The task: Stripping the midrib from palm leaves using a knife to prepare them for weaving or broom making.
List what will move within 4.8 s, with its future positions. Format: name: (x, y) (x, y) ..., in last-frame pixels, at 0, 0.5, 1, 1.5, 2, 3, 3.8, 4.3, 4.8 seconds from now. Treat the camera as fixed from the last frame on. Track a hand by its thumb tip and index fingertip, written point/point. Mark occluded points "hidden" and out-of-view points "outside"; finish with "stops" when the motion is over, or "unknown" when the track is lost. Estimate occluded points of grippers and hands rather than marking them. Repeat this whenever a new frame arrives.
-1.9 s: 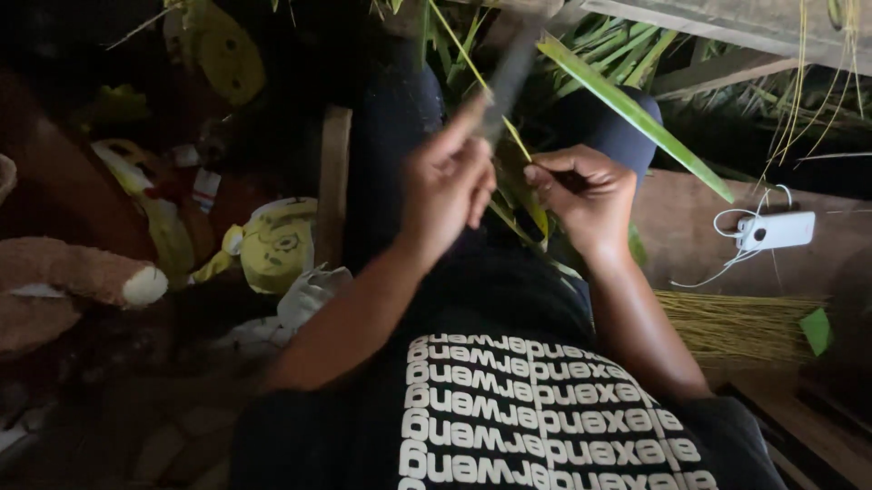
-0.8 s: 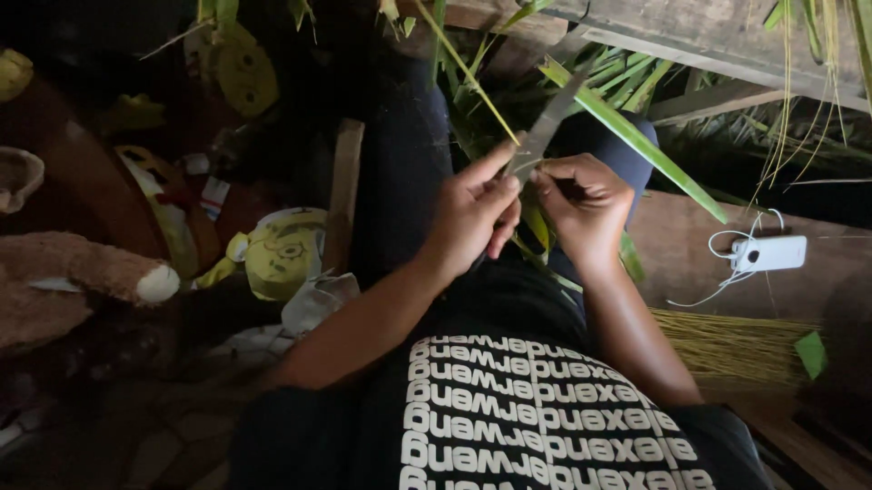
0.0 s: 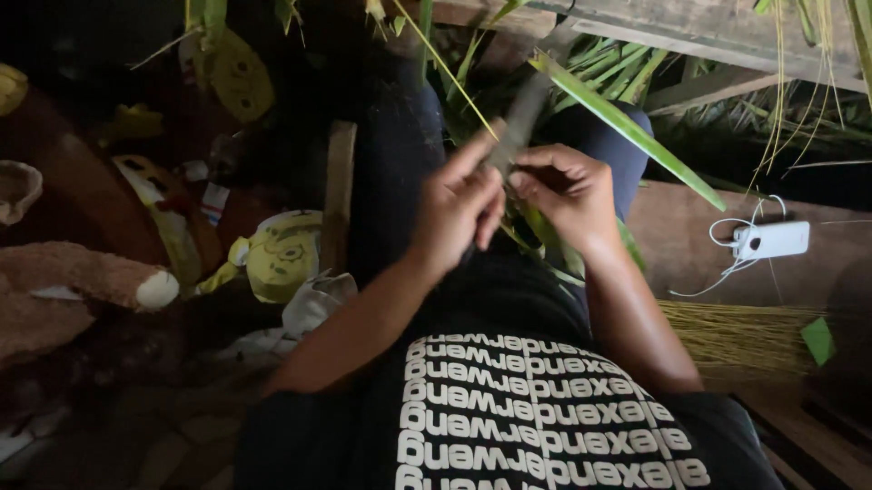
kitchen knife with dark handle: (510, 140) (514, 147) (502, 140) (465, 115) (459, 105) (432, 84) (456, 112) (452, 107) (461, 112)
thin yellow palm midrib: (480, 114) (487, 118) (476, 118) (483, 126) (478, 128) (465, 121) (619, 93) (600, 166) (477, 138)
left hand: (496, 176)/(499, 125) (498, 183)/(492, 127) (487, 170)/(487, 125) (458, 137)/(453, 99) (449, 132)/(446, 95) (426, 117)/(421, 80) (447, 164)/(438, 116) (445, 147)/(439, 105) (450, 153)/(440, 112)
right hand: (518, 181)/(515, 165) (523, 172)/(524, 164) (523, 172)/(522, 163) (523, 172)/(526, 173) (524, 185)/(524, 176) (504, 165)/(500, 162) (607, 96)/(616, 98) (575, 160)/(584, 155) (483, 134)/(468, 124)

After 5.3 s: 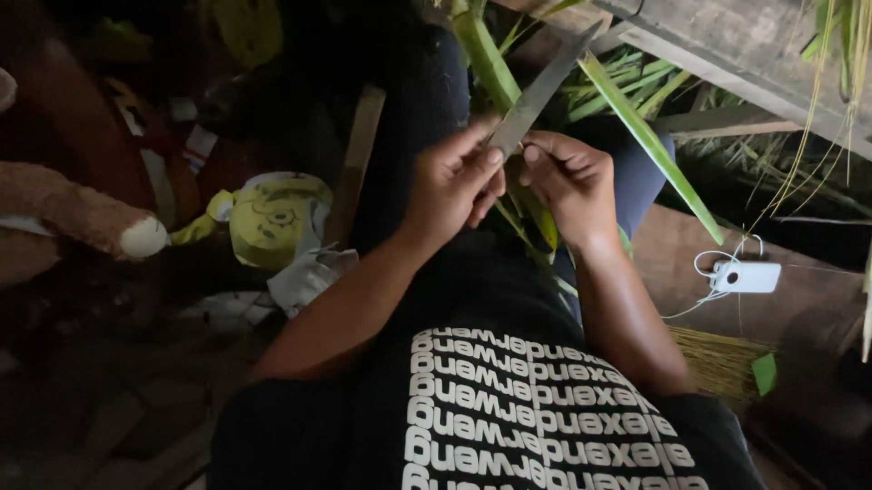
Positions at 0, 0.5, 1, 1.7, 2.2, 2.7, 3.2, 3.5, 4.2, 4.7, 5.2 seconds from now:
kitchen knife with dark handle: (515, 127) (493, 59) (552, 136) (521, 55) (542, 69) (561, 108) (545, 139) (560, 114) (582, 161) (554, 122) (541, 97)
thin yellow palm midrib: (523, 147) (527, 169) (547, 159) (537, 159) (543, 176) (564, 184) (609, 187) (623, 155) (570, 135) (565, 151) (561, 144)
left hand: (495, 155)/(495, 111) (469, 109)/(464, 58) (528, 163)/(520, 94) (490, 112)/(476, 44) (508, 127)/(518, 58) (527, 144)/(533, 94) (534, 148)/(548, 128) (534, 142)/(547, 96) (563, 184)/(573, 123) (537, 148)/(541, 99) (527, 131)/(533, 73)
right hand: (528, 149)/(520, 142) (546, 188)/(531, 184) (551, 156)/(549, 154) (547, 172)/(536, 164) (550, 169)/(539, 160) (557, 181)/(552, 178) (588, 181)/(584, 171) (625, 162)/(621, 152) (588, 171)/(584, 160) (569, 168)/(567, 157) (568, 165)/(565, 152)

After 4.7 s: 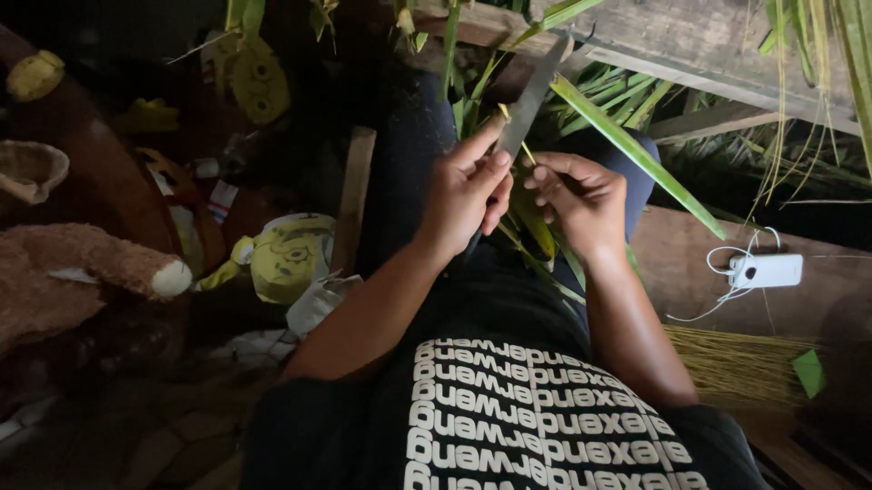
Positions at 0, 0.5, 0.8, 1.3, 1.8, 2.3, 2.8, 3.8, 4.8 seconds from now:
kitchen knife with dark handle: (515, 133) (494, 113) (528, 142) (476, 88) (475, 96) (503, 115) (480, 94) (489, 130) (611, 201)
thin yellow palm midrib: (531, 158) (525, 152) (521, 136) (531, 147) (517, 150) (527, 155) (527, 148) (516, 160) (717, 273)
left hand: (502, 158)/(501, 115) (484, 144)/(484, 93) (514, 170)/(509, 111) (468, 115)/(467, 79) (474, 116)/(474, 71) (492, 139)/(497, 104) (477, 116)/(474, 84) (478, 162)/(474, 119) (570, 221)/(595, 194)
right hand: (537, 173)/(534, 163) (535, 170)/(530, 159) (535, 164)/(535, 155) (540, 165)/(539, 159) (539, 178)/(529, 170) (547, 182)/(541, 174) (553, 180)/(544, 173) (532, 179)/(521, 168) (618, 243)/(617, 236)

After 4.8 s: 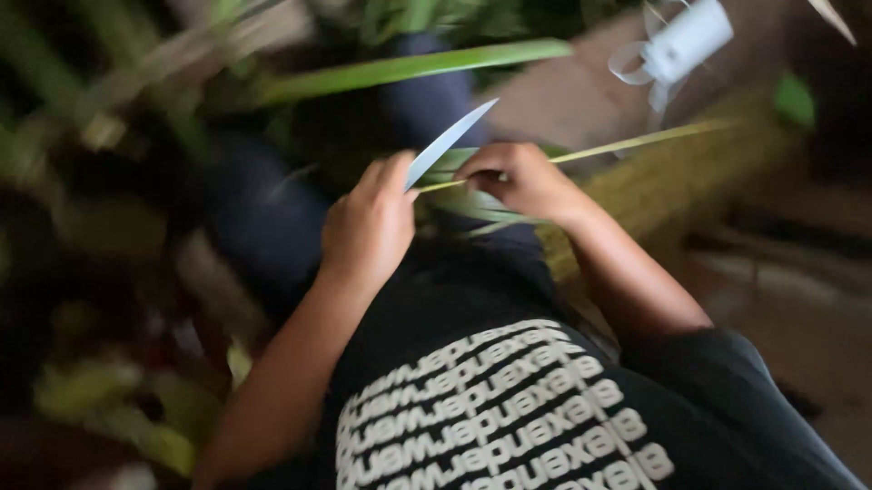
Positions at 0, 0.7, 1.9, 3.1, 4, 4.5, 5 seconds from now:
kitchen knife with dark handle: (431, 155) (563, 175) (27, 334) outside (76, 275) (119, 252) (83, 272)
thin yellow palm midrib: (565, 158) (634, 170) hidden hidden hidden hidden hidden
left hand: (410, 199)/(412, 160) (546, 208)/(552, 175) (91, 358)/(57, 325) (47, 373)/(15, 343) (117, 320)/(110, 286) (199, 282)/(145, 286) (208, 421)/(206, 409)
right hand: (467, 186)/(461, 181) (610, 183)/(586, 164) outside outside (171, 254)/(157, 240) (145, 276)/(143, 261) (114, 296)/(129, 275)

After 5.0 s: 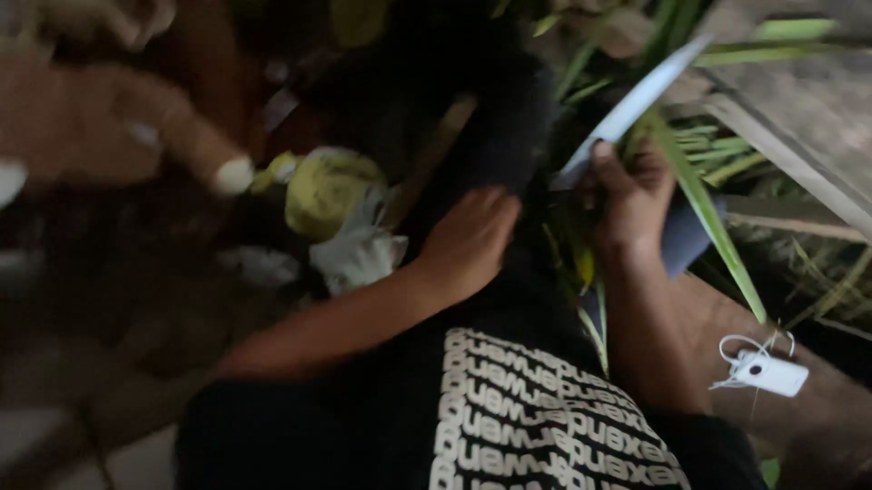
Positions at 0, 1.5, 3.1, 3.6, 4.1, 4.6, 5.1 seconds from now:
kitchen knife with dark handle: (616, 122) (689, 144) (667, 154) (652, 129) (680, 135) (680, 146) (668, 155)
long green palm leaflet: (665, 54) (769, 71) (715, 120) (695, 101) (728, 111) (732, 122) (719, 104)
pale green cloth towel: (357, 252) (437, 180) hidden hidden (492, 281) (412, 213) (499, 225)
left hand: (507, 230)/(507, 224) (401, 204)/(390, 183) unknown
right hand: (602, 144)/(613, 146) (683, 149)/(683, 163) (671, 157)/(674, 163) (663, 131)/(667, 134) (695, 135)/(699, 142) (686, 150)/(687, 153) (652, 166)/(656, 169)

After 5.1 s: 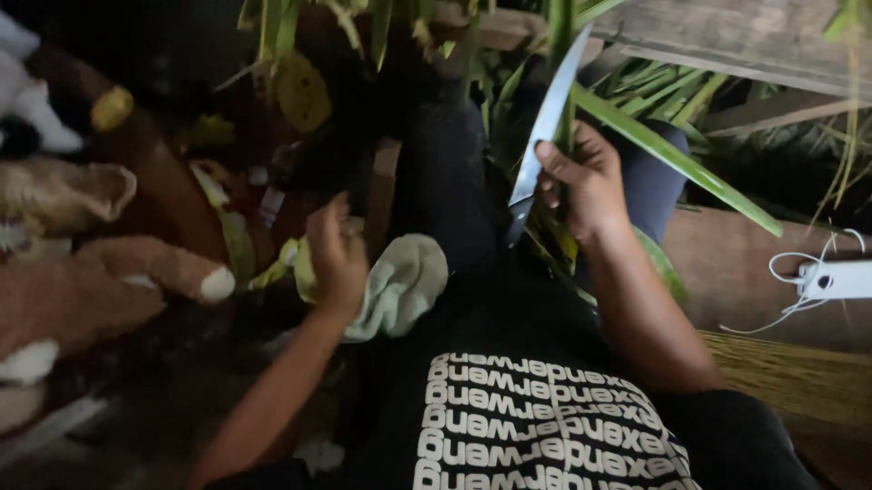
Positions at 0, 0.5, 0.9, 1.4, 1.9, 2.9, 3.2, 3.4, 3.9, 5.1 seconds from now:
kitchen knife with dark handle: (548, 129) (548, 133) (564, 150) (586, 187) (583, 170) (584, 107) (604, 130) (593, 104) (566, 63) (557, 51)
long green palm leaflet: (563, 68) (574, 40) (586, 76) (563, 67) (514, 39) (551, 35) (559, 25) (553, 32) (525, 37) (528, 80)
left hand: (356, 230)/(348, 204) (524, 206)/(524, 192) (536, 193)/(541, 189) (547, 209)/(547, 224) (552, 192)/(548, 209) (553, 141)/(554, 157) (567, 157)/(566, 174) (558, 139)/(555, 140) (540, 108)/(534, 80) (530, 105)/(530, 88)
right hand: (538, 146)/(547, 146) (569, 147)/(562, 149) (589, 153)/(579, 154) (609, 180)/(600, 177) (602, 173)/(591, 185) (591, 163)/(585, 169) (602, 160)/(594, 165) (602, 163)/(589, 169) (594, 197)/(598, 173) (609, 204)/(595, 192)

